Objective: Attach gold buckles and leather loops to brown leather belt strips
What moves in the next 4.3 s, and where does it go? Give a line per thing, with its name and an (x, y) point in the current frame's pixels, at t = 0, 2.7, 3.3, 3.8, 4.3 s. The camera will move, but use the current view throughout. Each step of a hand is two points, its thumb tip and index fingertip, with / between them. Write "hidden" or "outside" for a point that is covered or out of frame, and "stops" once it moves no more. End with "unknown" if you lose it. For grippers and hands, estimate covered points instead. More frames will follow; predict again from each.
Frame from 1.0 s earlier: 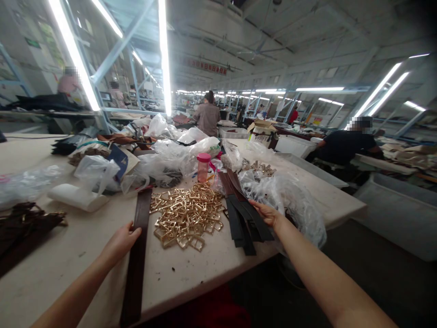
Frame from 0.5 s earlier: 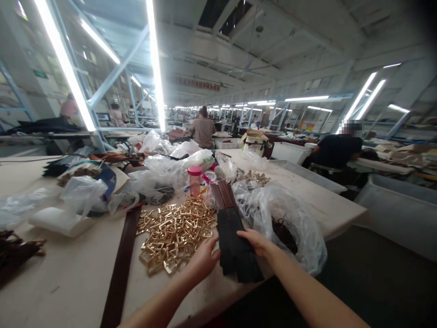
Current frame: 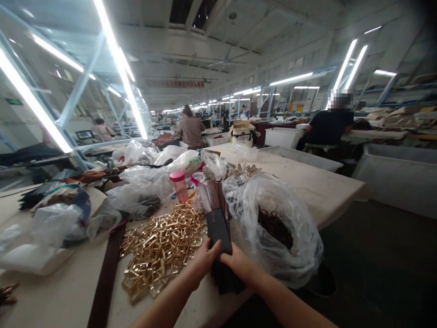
bundle of brown leather strips: (218, 232) outside outside outside outside
left hand: (223, 241)/(222, 240) outside unknown
right hand: (218, 256)/(214, 243) (88, 282)/(102, 271) (82, 302)/(106, 271) (103, 286)/(107, 275) (90, 298)/(98, 291)

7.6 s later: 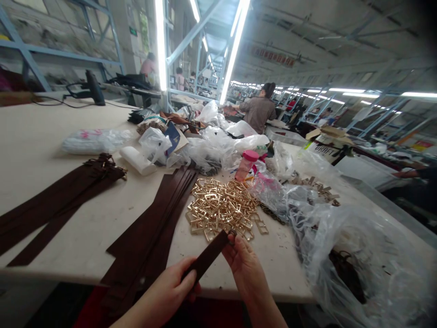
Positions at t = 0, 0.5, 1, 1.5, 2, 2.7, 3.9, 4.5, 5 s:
brown leather belt strip: (201, 262) (208, 277) (206, 279) (196, 272) (191, 277) (190, 282) (191, 287) (198, 281) (198, 285)
gold buckle: hidden hidden hidden hidden (227, 238) (230, 254) (217, 271) (206, 276) (205, 280)
small brown leather loop: (231, 237) (228, 250) hidden hidden hidden hidden hidden hidden hidden
left hand: (199, 270)/(205, 267) (213, 282)/(212, 291) (212, 273)/(211, 261) (204, 261)/(202, 273) (204, 267)/(201, 272) (201, 270)/(203, 272) (199, 289)/(203, 296) (207, 280)/(210, 285) (212, 281)/(213, 290)
right hand: (238, 237)/(233, 237) (227, 254)/(226, 251) (214, 272)/(202, 274) (221, 244)/(221, 244) (232, 243)/(228, 245) (231, 255)/(233, 246) (221, 262)/(209, 256) (215, 267)/(211, 260) (217, 268)/(211, 268)

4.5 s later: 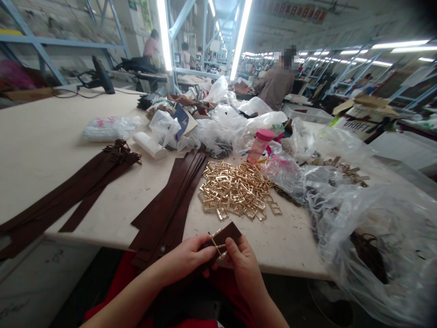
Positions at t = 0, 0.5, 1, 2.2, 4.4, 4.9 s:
brown leather belt strip: (210, 251) (211, 254) (211, 254) (212, 253) hidden (223, 251)
gold buckle: (218, 247) (217, 250) (217, 252) (217, 252) hidden (228, 257)
small brown leather loop: hidden hidden hidden hidden (357, 231) (247, 241)
right hand: (226, 239)/(222, 234) (228, 240)/(223, 241) (225, 241)/(223, 241) (224, 245)/(221, 244) (367, 231)/(364, 231) (255, 248)/(253, 254)

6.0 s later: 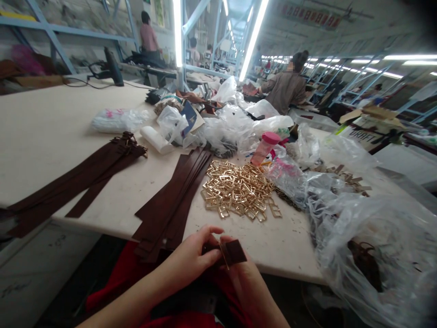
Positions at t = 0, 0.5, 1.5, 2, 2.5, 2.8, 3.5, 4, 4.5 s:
brown leather belt strip: (213, 251) (215, 261) (213, 264) (211, 263) (210, 262) (211, 262) (211, 273) (210, 281) (213, 273)
gold buckle: (224, 255) (224, 275) (233, 262) (233, 257) (231, 249) (236, 254) (242, 254) (235, 265) (238, 267)
left hand: (220, 254)/(225, 235) (219, 258)/(222, 241) (221, 271)/(216, 272) (222, 271)/(221, 269) (221, 263)/(217, 262) (222, 268)/(222, 263) (220, 276)/(223, 272) (224, 275)/(226, 275) (220, 280)/(218, 289)
right hand: (226, 246)/(218, 241) (222, 254)/(212, 255) (226, 264)/(233, 265) (222, 265)/(229, 259) (222, 269)/(223, 243) (225, 256)/(217, 252) (229, 249)/(226, 247) (224, 265)/(221, 263) (230, 260)/(219, 254)

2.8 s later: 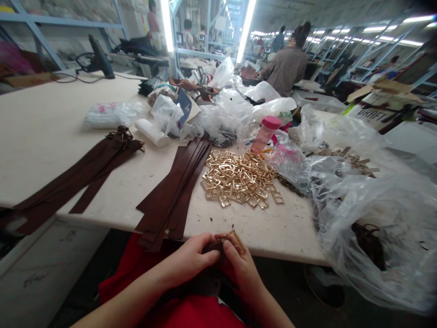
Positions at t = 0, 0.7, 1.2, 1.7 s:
brown leather belt strip: (212, 250) (211, 260) (211, 267) (214, 260)
gold buckle: (236, 241) (242, 241) (236, 252) (239, 253)
left hand: (222, 255)/(223, 251) (220, 263)/(224, 258) (224, 261)/(227, 262) (221, 266)/(219, 274)
right hand: (224, 243)/(218, 240) (229, 237)/(226, 235) (224, 252)/(221, 250) (230, 247)/(220, 242)

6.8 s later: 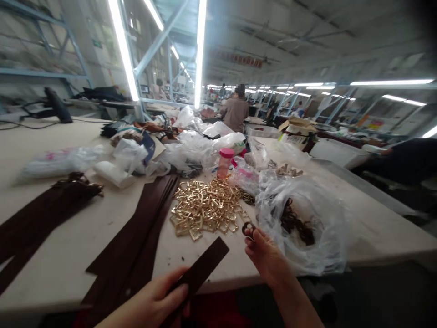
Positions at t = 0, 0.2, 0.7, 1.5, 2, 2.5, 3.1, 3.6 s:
brown leather belt strip: hidden (185, 274) (170, 305) (178, 284) (170, 292) (172, 294) (173, 296) (174, 291)
gold buckle: hidden hidden hidden hidden (224, 230) (223, 239) (224, 248) (195, 270)
small brown leather loop: (248, 230) (221, 245) (205, 256) hidden hidden hidden hidden hidden
right hand: (255, 233)/(253, 232) (226, 243)/(224, 243) (205, 252)/(205, 249) (204, 259)/(204, 249) (224, 230)/(226, 230) (224, 245)/(225, 235) (227, 245)/(228, 244) (197, 265)/(193, 268)

